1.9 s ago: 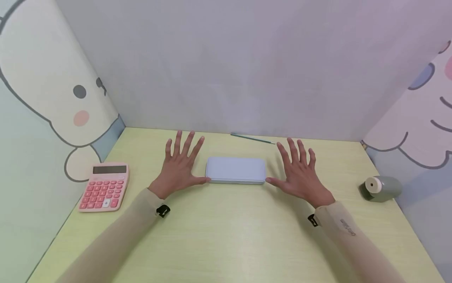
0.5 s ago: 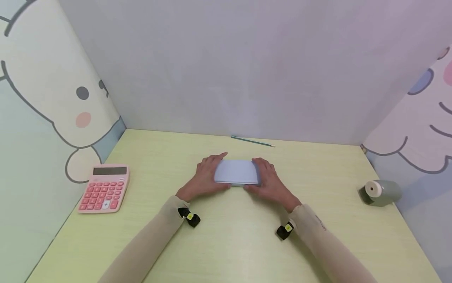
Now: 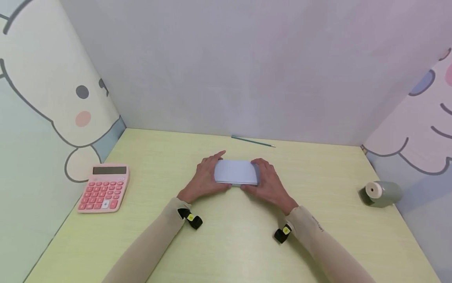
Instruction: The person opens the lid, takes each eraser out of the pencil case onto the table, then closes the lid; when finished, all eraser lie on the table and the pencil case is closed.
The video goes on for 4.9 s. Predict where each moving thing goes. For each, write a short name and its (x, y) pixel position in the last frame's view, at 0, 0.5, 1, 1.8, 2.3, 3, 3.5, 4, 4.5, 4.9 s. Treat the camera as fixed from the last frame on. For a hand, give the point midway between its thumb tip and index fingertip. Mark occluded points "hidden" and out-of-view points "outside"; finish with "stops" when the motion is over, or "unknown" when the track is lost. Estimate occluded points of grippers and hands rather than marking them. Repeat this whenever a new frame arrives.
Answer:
light blue pencil case: (237, 172) (236, 172) (237, 171) (237, 165) stops
pink eraser: hidden hidden hidden (256, 168) (256, 168) (257, 169) (269, 165) (276, 164) (272, 165) (272, 165)
left hand: (228, 169) (228, 170) (222, 165) (209, 144) (209, 146) (212, 160) (213, 165) stops
right hand: (248, 176) (246, 176) (256, 172) (265, 167) (259, 169) (257, 168) (270, 165) (277, 165) stops

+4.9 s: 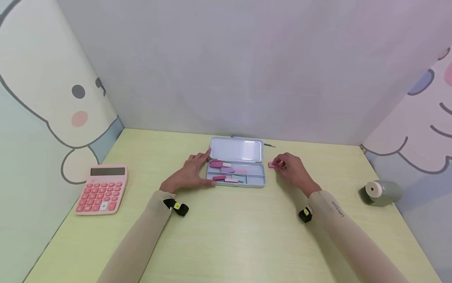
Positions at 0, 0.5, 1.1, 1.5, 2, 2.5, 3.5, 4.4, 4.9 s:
lilac-pink eraser: (240, 171) (240, 171) (240, 171) (240, 171) (238, 171) (240, 169) (266, 162) (288, 165) (290, 166)
right hand: (275, 167) (271, 167) (249, 169) (242, 172) (241, 173) (244, 169) (270, 166) (294, 168) (296, 169)

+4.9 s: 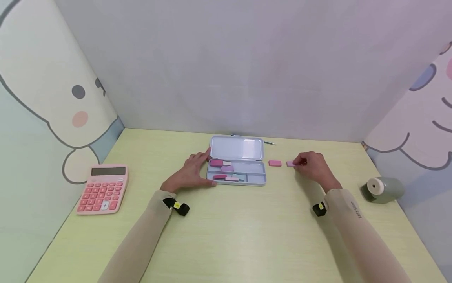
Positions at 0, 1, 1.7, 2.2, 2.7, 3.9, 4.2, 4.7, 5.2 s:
pale pink eraser: (232, 178) (232, 178) (232, 178) (231, 177) (237, 170) (276, 170) stops
right hand: (297, 167) (252, 171) (234, 181) (235, 178) (242, 173) (281, 171) stops

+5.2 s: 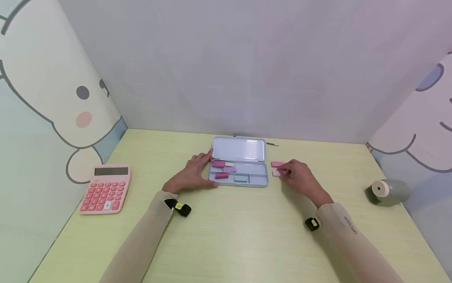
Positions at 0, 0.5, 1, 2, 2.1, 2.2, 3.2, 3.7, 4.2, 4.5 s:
light blue eraser: (241, 178) (241, 178) (241, 178) (239, 179) (239, 178) (240, 175) (269, 164) (287, 167) (294, 173) (295, 174)
right hand: (282, 174) (265, 173) (245, 178) (240, 181) (240, 181) (242, 178) (274, 167) (292, 169) (299, 175) (299, 177)

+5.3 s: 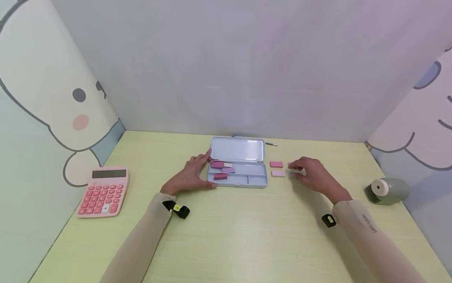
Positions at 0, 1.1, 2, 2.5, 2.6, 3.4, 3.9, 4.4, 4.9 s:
dark pink eraser: (220, 176) (220, 176) (220, 176) (219, 176) (219, 176) (229, 175) (241, 176) (257, 175) (273, 180)
right hand: (293, 174) (244, 172) (221, 179) (221, 180) (220, 180) (230, 179) (243, 181) (260, 180) (278, 185)

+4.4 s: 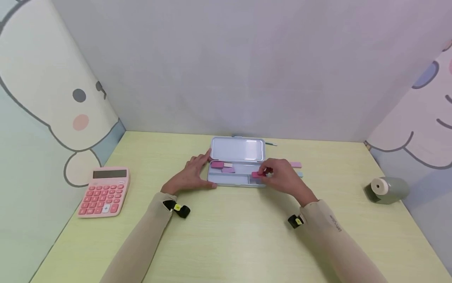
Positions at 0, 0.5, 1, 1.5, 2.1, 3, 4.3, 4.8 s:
dark pink eraser: (257, 175) (273, 179) (279, 181) stops
magenta eraser: (218, 165) (218, 165) (218, 165) (218, 165) (218, 165) (218, 165) (227, 164) (246, 167)
right hand: (260, 180) (278, 184) (284, 186) (282, 187) (273, 179) (223, 167) (231, 166) (253, 169)

